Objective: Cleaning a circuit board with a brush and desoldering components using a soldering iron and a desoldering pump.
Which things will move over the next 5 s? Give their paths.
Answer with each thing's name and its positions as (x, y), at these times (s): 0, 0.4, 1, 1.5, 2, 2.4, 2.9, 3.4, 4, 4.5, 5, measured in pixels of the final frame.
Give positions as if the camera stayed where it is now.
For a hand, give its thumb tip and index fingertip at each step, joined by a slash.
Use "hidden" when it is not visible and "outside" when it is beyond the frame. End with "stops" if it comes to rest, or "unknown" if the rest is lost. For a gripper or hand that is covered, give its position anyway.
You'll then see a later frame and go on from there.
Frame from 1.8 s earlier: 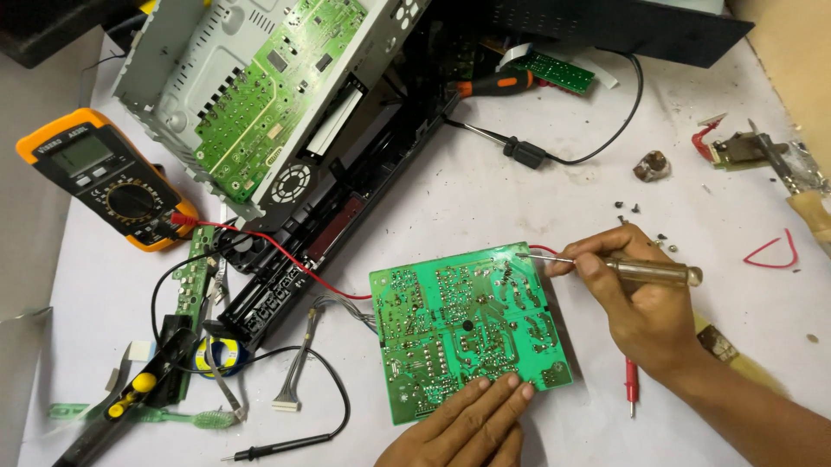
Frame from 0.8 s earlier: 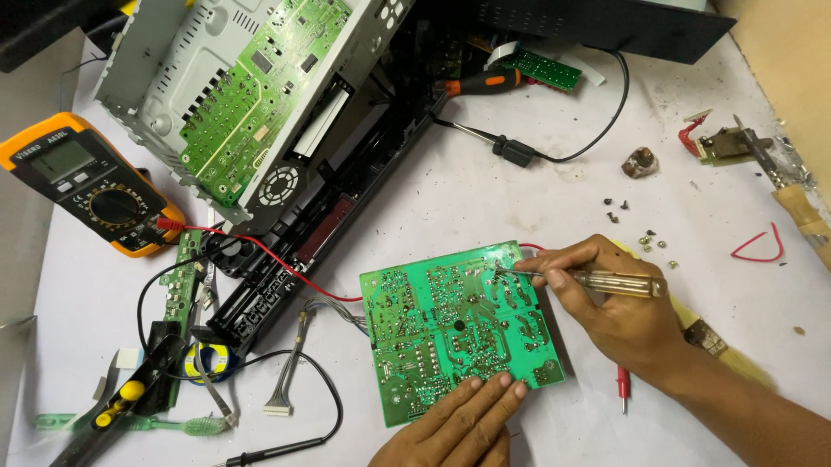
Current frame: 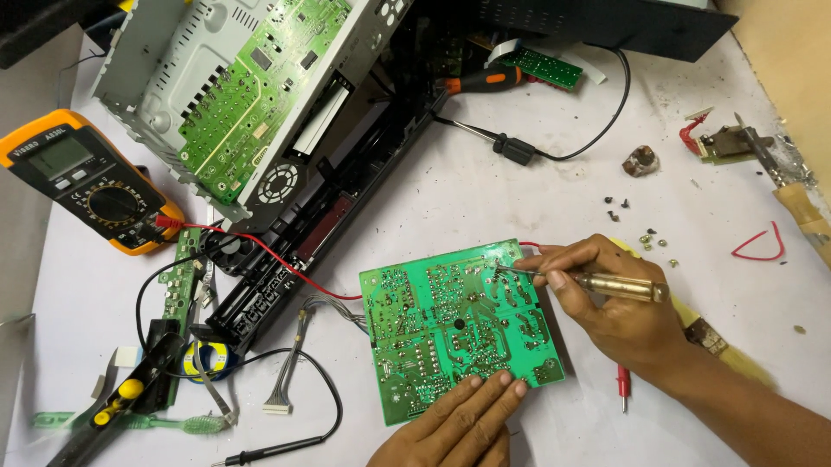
clear-handled tester screwdriver: (586, 282) (590, 283) (606, 241) (583, 250) (581, 251) (581, 253) (581, 252) stops
right hand: (550, 272)/(548, 272) (554, 270)/(553, 279) (576, 244)/(569, 241) (554, 250)/(544, 260) (553, 253)/(538, 259) (551, 255)/(540, 258) (550, 255)/(541, 258) (550, 252)/(537, 259) (550, 249)/(542, 257) stops

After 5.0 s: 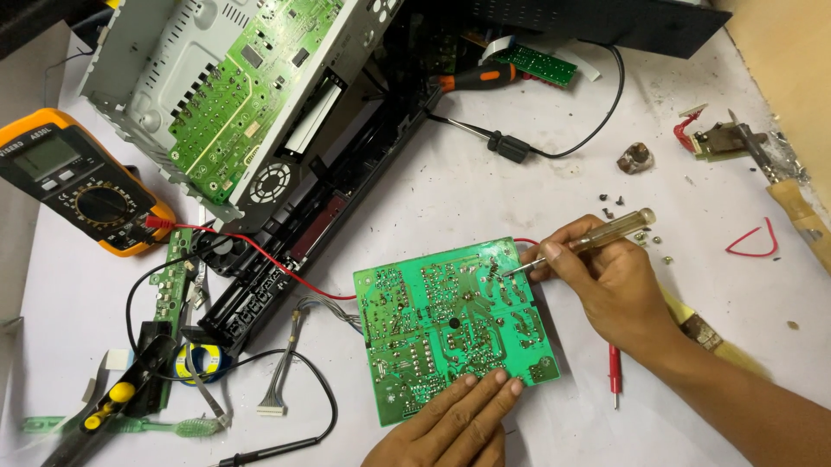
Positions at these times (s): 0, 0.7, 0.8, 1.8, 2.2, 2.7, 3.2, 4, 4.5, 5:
clear-handled tester screwdriver: (578, 244) (588, 249) (583, 252) (533, 335) (532, 332) (529, 331) (527, 332) (527, 329) (526, 325) (526, 321)
left hand: (502, 430)/(518, 392) (509, 463)/(523, 422) (508, 459)/(523, 419) (505, 454)/(512, 424) (501, 449)/(507, 430) stops
right hand: (548, 245)/(540, 255) (559, 256)/(562, 248) (558, 258)/(562, 249) (506, 354)/(510, 339) (508, 343)/(515, 333) (504, 343)/(511, 333) (502, 338)/(510, 333) (502, 336)/(511, 331) (502, 330)/(509, 325) (503, 328)/(508, 323)

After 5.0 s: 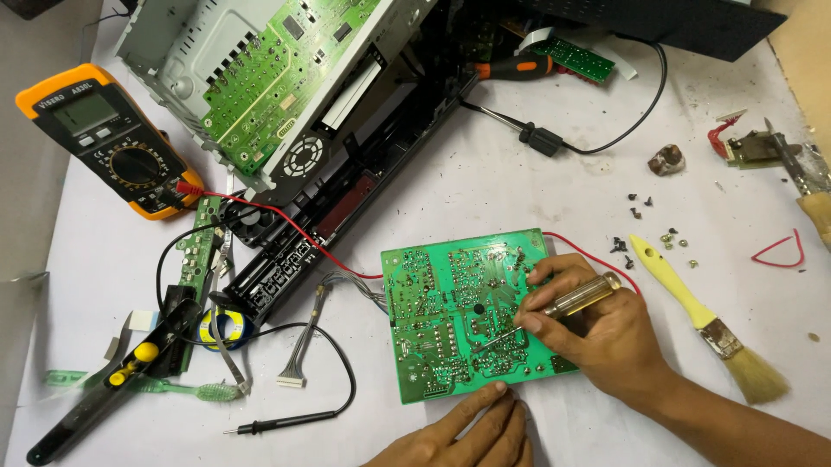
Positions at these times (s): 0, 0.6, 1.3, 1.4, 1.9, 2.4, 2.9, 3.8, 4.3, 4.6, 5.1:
clear-handled tester screwdriver: (548, 313) (548, 312) (547, 313) (546, 315) (548, 310) (545, 317) (544, 323) (584, 279) (555, 255) (531, 260) (517, 292)
left hand: (512, 431)/(523, 420) (512, 430)/(523, 422) (512, 431)/(522, 420) (512, 429)/(522, 418) (515, 434)/(522, 420) (510, 430)/(523, 419) (511, 429)/(522, 419) (509, 445)/(528, 428) (441, 389)/(473, 364) (435, 388)/(466, 365) (443, 399)/(445, 384)
right hand: (524, 318)/(529, 314) (525, 316)/(531, 313) (522, 318)/(527, 316) (522, 320)/(529, 318) (526, 315)/(529, 312) (520, 321)/(528, 321) (519, 325)/(525, 323) (578, 276)/(564, 273) (542, 252)/(550, 189) (521, 258)/(552, 167) (508, 299)/(526, 210)

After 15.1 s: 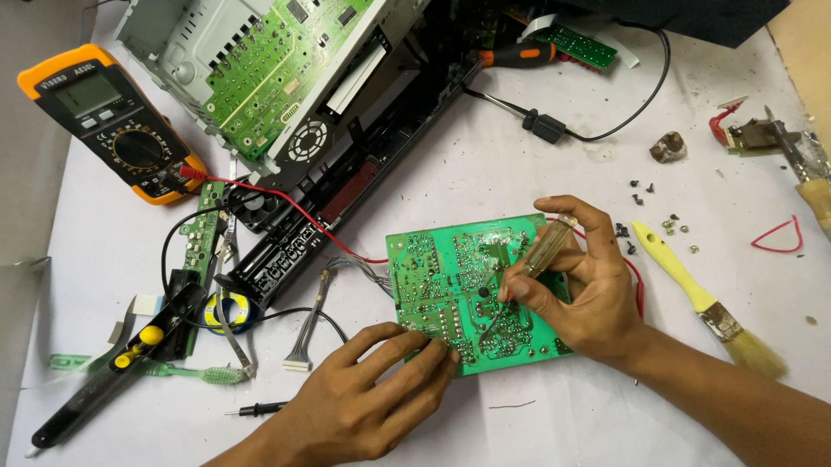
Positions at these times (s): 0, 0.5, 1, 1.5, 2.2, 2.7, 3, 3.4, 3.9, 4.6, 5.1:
clear-handled tester screwdriver: (528, 276) (543, 279) (553, 383) (532, 341) (560, 306) stops
left hand: (442, 380)/(451, 367) (441, 379)/(450, 366) (459, 430)/(454, 399) (434, 382)/(439, 375) (450, 404)/(455, 400) (444, 399)/(451, 391) stops
right hand: (511, 284)/(539, 207) (522, 292)/(570, 239) (537, 408)/(620, 371) (539, 353)/(546, 317) (568, 316)/(573, 296) stops

